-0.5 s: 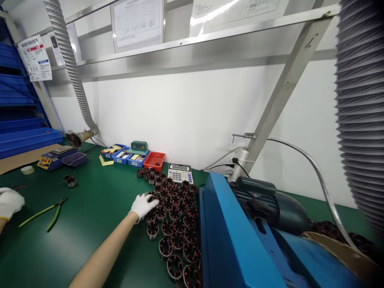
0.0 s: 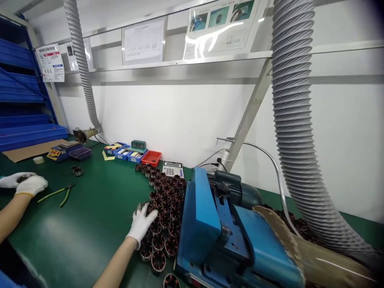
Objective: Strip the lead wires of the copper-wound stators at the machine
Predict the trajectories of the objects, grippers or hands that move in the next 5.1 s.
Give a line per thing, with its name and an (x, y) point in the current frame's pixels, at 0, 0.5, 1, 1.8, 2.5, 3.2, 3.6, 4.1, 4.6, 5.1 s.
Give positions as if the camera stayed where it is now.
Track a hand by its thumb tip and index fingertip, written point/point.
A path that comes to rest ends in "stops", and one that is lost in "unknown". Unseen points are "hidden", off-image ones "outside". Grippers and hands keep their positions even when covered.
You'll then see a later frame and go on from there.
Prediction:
copper-wound stator: (172, 282) (172, 282) outside outside outside outside outside outside outside outside
left hand: (155, 210)/(147, 203) outside/(163, 280) outside outside outside outside outside outside outside outside/(258, 275)

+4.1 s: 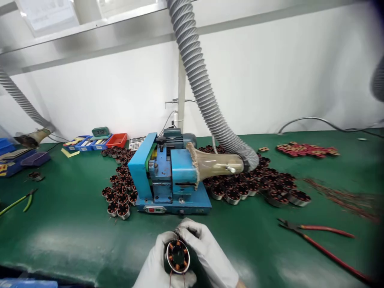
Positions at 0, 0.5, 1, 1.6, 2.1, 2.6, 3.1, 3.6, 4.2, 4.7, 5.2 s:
copper-wound stator: (178, 256) (189, 207) (188, 195) (187, 197) (187, 219) (189, 247) (195, 247) (186, 201) (188, 196) (194, 233) (193, 242)
left hand: (184, 265)/(175, 237) (187, 208)/(183, 196) (185, 197)/(182, 188) (185, 197)/(183, 189) (191, 218)/(181, 203) (200, 264)/(188, 228) (200, 254)/(197, 229) (187, 201)/(183, 192) (192, 196)/(187, 186) (199, 243)/(195, 218) (199, 246)/(191, 224)
right hand: (175, 228)/(179, 241) (181, 208)/(185, 195) (181, 192)/(183, 186) (182, 192)/(184, 187) (187, 216)/(185, 206) (200, 232)/(197, 237) (206, 209)/(205, 221) (185, 196)/(183, 193) (192, 189)/(186, 188) (200, 216)/(204, 229) (203, 203)/(200, 206)

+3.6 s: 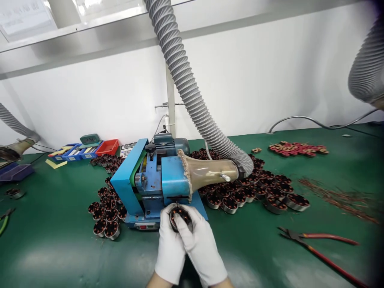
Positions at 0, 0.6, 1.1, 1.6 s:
copper-wound stator: (179, 218) (180, 212) (187, 262) (186, 278)
left hand: (180, 218)/(175, 207) (185, 212)/(180, 200) (194, 273)/(189, 241) (194, 279)/(183, 251)
right hand: (177, 215)/(174, 209) (183, 205)/(178, 203) (193, 241)/(199, 257) (195, 227)/(193, 229)

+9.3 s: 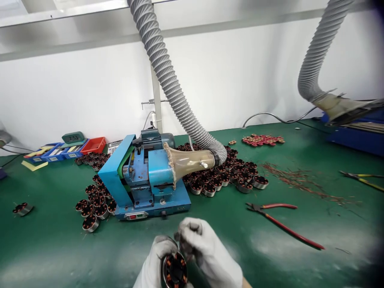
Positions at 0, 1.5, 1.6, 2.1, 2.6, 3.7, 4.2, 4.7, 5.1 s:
copper-wound stator: (175, 270) (165, 205) (165, 202) (166, 206) (169, 243) (171, 194) (169, 196) (175, 224) (178, 237)
left hand: (177, 280)/(174, 254) (172, 214)/(163, 199) (172, 214)/(164, 199) (174, 212)/(165, 197) (177, 251)/(168, 224) (167, 199)/(164, 192) (164, 199)/(162, 193) (178, 233)/(168, 207) (182, 244)/(170, 217)
right hand: (184, 220)/(187, 232) (168, 201)/(161, 200) (169, 201)/(162, 200) (169, 201)/(162, 202) (167, 221)/(165, 221) (162, 196)/(162, 191) (161, 197)/(162, 191) (173, 221)/(170, 208) (185, 229)/(177, 221)

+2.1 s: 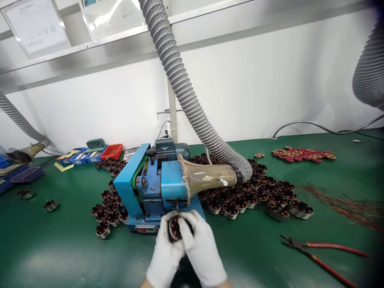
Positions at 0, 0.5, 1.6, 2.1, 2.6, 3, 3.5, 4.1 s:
copper-wound stator: (177, 228) (178, 278) (183, 214) (182, 215) (187, 252) (189, 272) (191, 268) (180, 214)
left hand: (187, 232)/(177, 214) (189, 280)/(180, 246) (179, 216)/(176, 207) (177, 215)/(174, 207) (191, 258)/(180, 225) (195, 273)/(182, 237) (196, 270)/(182, 238) (182, 221)/(175, 204)
right hand: (182, 219)/(174, 218) (178, 244)/(176, 242) (174, 212)/(175, 206) (172, 213)/(174, 206) (185, 245)/(182, 228) (199, 258)/(190, 245) (200, 236)/(196, 228) (180, 207)/(175, 204)

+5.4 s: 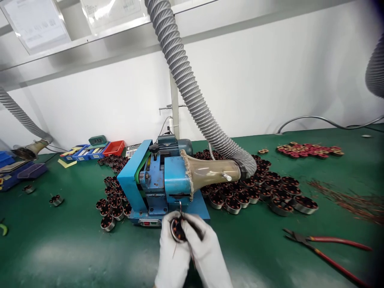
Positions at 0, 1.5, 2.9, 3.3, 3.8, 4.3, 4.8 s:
copper-wound stator: (179, 229) (62, 201) stops
copper-wound stator: (107, 223) (133, 261) (197, 285) (193, 262) (181, 210) (182, 217) (182, 211)
left hand: (188, 232)/(178, 213) (129, 271)/(140, 253) outside/(195, 258) (196, 263)/(187, 239) (185, 216)/(178, 201) (188, 223)/(180, 207) (189, 216)/(181, 201)
right hand: (182, 219)/(177, 213) (164, 282)/(153, 265) (217, 228)/(210, 222) (216, 208)/(210, 207) (179, 204)/(176, 199) (180, 211)/(176, 207) (180, 205)/(176, 202)

